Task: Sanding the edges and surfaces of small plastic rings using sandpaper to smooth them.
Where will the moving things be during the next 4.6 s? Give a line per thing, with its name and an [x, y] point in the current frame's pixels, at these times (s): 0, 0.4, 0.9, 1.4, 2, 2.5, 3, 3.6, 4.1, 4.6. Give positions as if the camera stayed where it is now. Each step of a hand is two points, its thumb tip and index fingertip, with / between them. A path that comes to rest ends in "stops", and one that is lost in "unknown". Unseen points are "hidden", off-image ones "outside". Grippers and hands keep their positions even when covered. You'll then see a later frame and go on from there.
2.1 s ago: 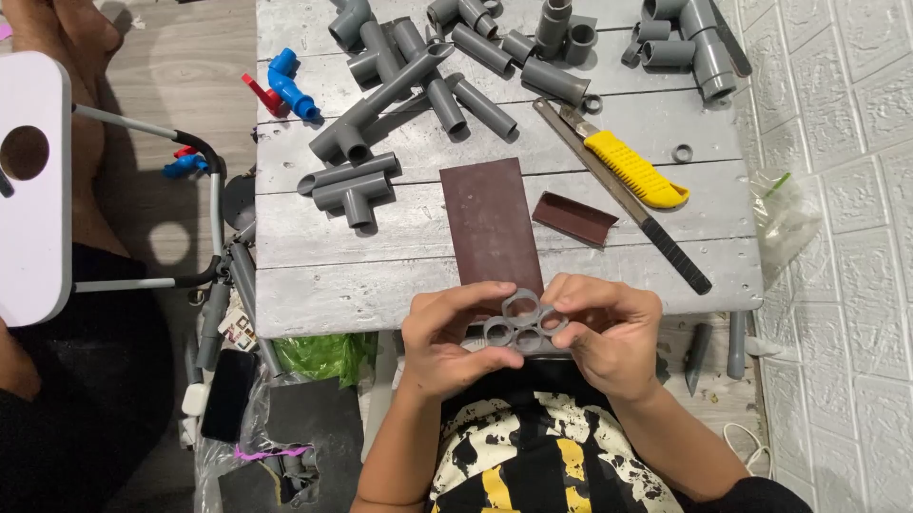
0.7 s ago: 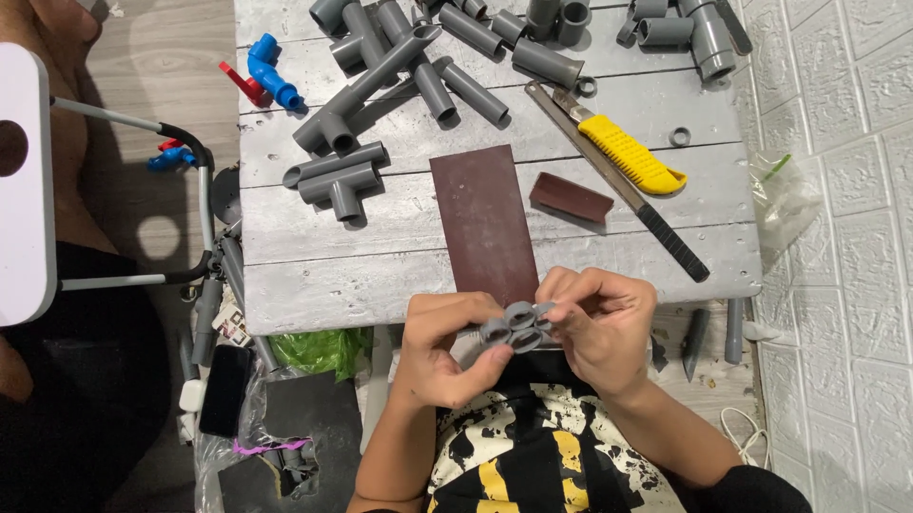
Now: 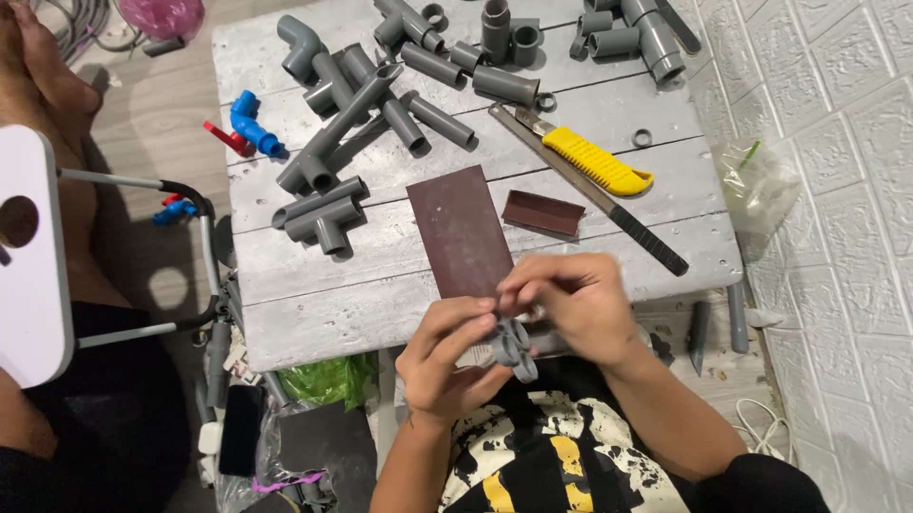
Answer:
cluster of joined gray plastic rings: [511, 346] [476, 325] [474, 327] [470, 324] [451, 331] [443, 306] [451, 300] [455, 303] [461, 311] [460, 303]
small folded brown sandpaper: [544, 212] [546, 214] [551, 229] [503, 291] [492, 301] [520, 275] [480, 319] [477, 313] [473, 307] [469, 312]
left hand: [523, 350]/[492, 316] [497, 326]/[443, 319] [497, 326]/[440, 323] [492, 322]/[450, 314] [487, 353]/[450, 303] [459, 344]/[422, 273] [469, 334]/[440, 273] [482, 335]/[446, 286] [479, 329]/[456, 290] [470, 322]/[446, 285]
right hand: [520, 290]/[509, 298] [544, 260]/[543, 228] [561, 248]/[553, 230] [512, 349]/[493, 317] [507, 354]/[477, 327] [535, 336]/[511, 287] [503, 347]/[482, 319] [493, 342]/[473, 320] [498, 334]/[468, 310] [490, 329]/[463, 313]

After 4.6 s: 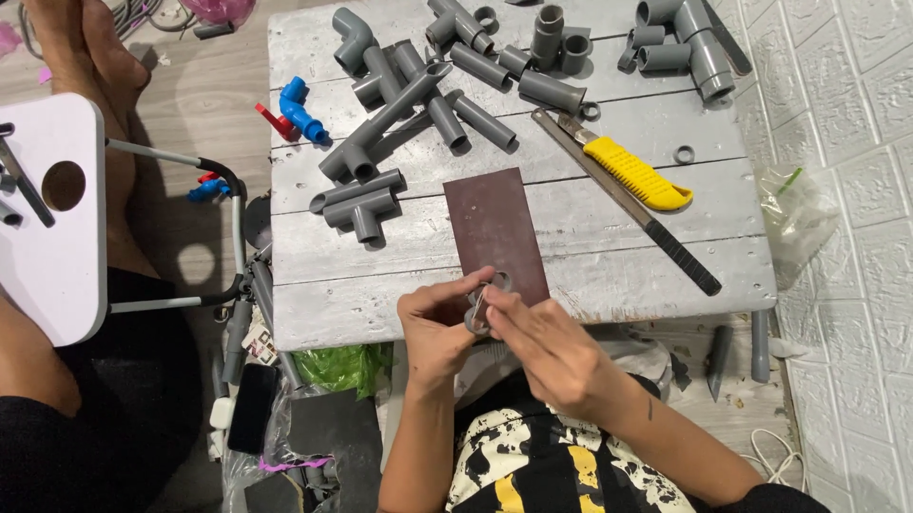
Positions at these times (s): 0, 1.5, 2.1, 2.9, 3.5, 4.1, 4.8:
cluster of joined gray plastic rings: [485, 302] [495, 302] [474, 305] [470, 283] [518, 295] [501, 281] [490, 280]
small folded brown sandpaper: [495, 309] [489, 318] [500, 323] [585, 217] [595, 214] stops
left hand: [493, 321]/[473, 283] [506, 331]/[487, 286] [482, 332]/[454, 289] [470, 299]/[459, 254] [502, 325]/[486, 263] [435, 317]/[448, 290] [484, 331]/[487, 314]
right hand: [512, 331]/[488, 311] [516, 338]/[484, 321] [521, 346]/[490, 323] [547, 266]/[558, 220] [540, 327]/[529, 314] [518, 306]/[513, 273] [505, 306]/[484, 298]

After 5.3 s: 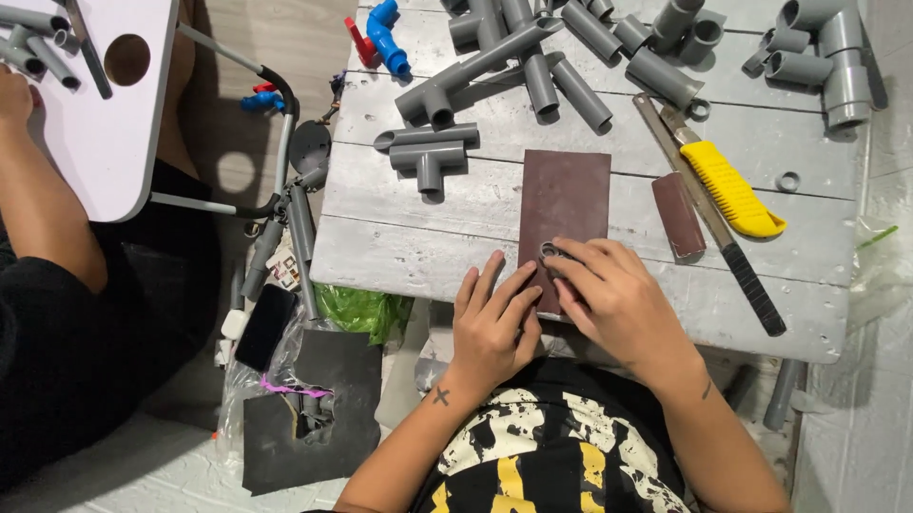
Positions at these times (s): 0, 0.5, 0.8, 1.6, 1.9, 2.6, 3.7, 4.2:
cluster of joined gray plastic rings: [552, 256] [568, 285] [580, 317] [558, 318] [556, 318] [543, 305] [555, 327] [545, 334]
small folded brown sandpaper: [678, 217] [678, 217] [678, 217] [681, 202] [672, 204] [552, 320] [585, 343] [581, 340]
left hand: [531, 303]/[541, 287] [548, 306]/[544, 263] [567, 349]/[562, 279] [577, 350]/[561, 313] [573, 349]/[526, 310] [568, 343]/[537, 307] [553, 344]/[535, 331] [553, 355]/[536, 348]
right hand: [557, 277]/[546, 257] [582, 312]/[571, 305] [599, 351]/[579, 345] [668, 240]/[679, 213] [670, 238]/[675, 206] [590, 358]/[592, 307] [599, 364]/[591, 322] [611, 352]/[595, 315]

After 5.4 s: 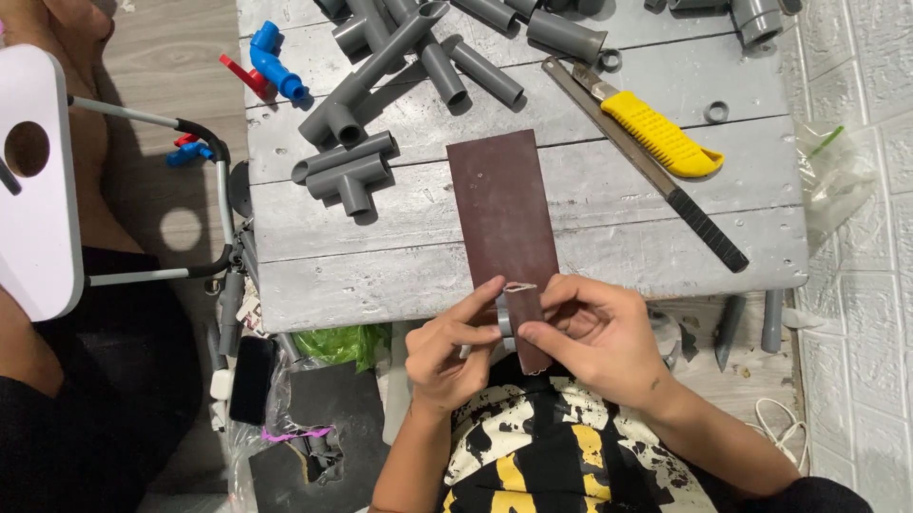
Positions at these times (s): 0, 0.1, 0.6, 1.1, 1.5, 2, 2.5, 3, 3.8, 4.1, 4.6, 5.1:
cluster of joined gray plastic rings: [504, 316] [489, 304] [499, 304] [520, 308] [539, 301] [581, 259] [595, 258] [585, 266] stops
small folded brown sandpaper: [528, 328] [520, 337] [532, 332] [590, 295] [611, 284] [631, 247] [635, 257] [602, 253] [610, 257] [607, 255] [592, 237] [603, 253]
left hand: [495, 323]/[496, 339] [483, 314]/[487, 323] [487, 313]/[471, 299] [503, 343]/[519, 279] [528, 307]/[552, 274] [578, 266]/[570, 259] [609, 284]/[575, 240] [597, 277]/[573, 240] stops
right hand: [527, 335]/[531, 318] [521, 346]/[523, 328] [517, 341]/[526, 288] [604, 306]/[626, 303] [617, 292]/[609, 256] [622, 263]/[630, 233] [619, 280]/[623, 262] [601, 285]/[593, 253] [615, 292]/[600, 257] [608, 288]/[596, 255] [601, 267]/[591, 233] [614, 271]/[615, 257]

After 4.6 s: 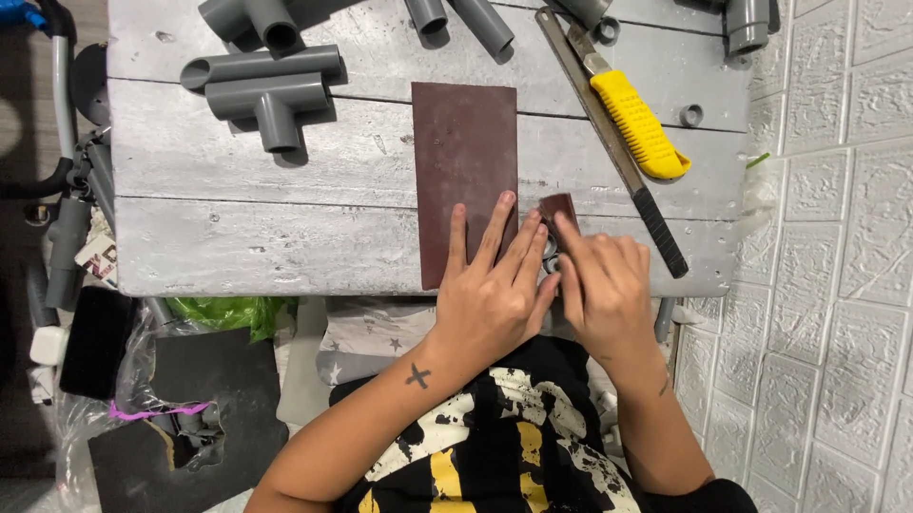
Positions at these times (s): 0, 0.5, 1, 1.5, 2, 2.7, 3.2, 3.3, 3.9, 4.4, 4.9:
small folded brown sandpaper: [558, 217] [565, 236] [562, 225] [558, 213] [561, 219] [564, 229] [554, 202] [564, 228] [556, 200] [574, 212] [642, 276]
right hand: [561, 251]/[557, 213] [572, 257]/[578, 243] [570, 246]/[573, 239] [567, 233]/[570, 223] [569, 247]/[571, 236] [575, 251]/[578, 244] [562, 228]/[566, 218] [572, 253]/[576, 243] [565, 224]/[571, 214] [577, 236]/[585, 226] [657, 285]/[650, 267]

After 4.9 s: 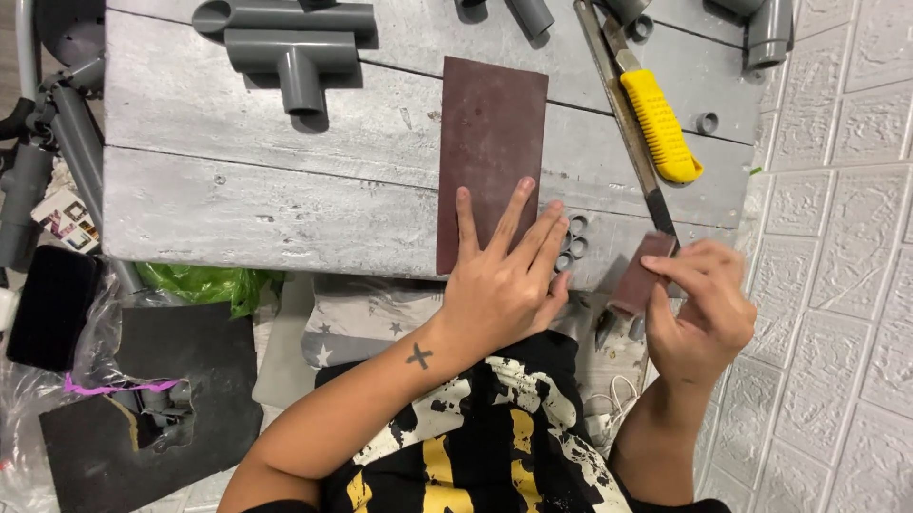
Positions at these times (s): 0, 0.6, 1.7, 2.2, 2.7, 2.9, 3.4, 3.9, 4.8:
cluster of joined gray plastic rings: [572, 244] [573, 238] [569, 238] [568, 238] [568, 236] [567, 235] [568, 233] [561, 232] [567, 216]
small folded brown sandpaper: [642, 274] [597, 192] [569, 183] [571, 199] [569, 192] [562, 184] [573, 200] [549, 195] [594, 184]
left hand: [563, 272]/[561, 217] [574, 264]/[565, 217] [563, 254]/[562, 232] [565, 250]/[559, 228] [565, 248]/[559, 225] [565, 248]/[559, 225] [566, 246]/[559, 223] [561, 259]/[555, 229] [566, 244]/[550, 226]
right hand: [653, 283]/[652, 265] [589, 215]/[611, 183] [583, 220]/[582, 197] [594, 235]/[586, 213] [591, 228]/[584, 203] [584, 227]/[575, 200] [598, 235]/[586, 210] [579, 233]/[556, 178] [599, 222]/[612, 182]

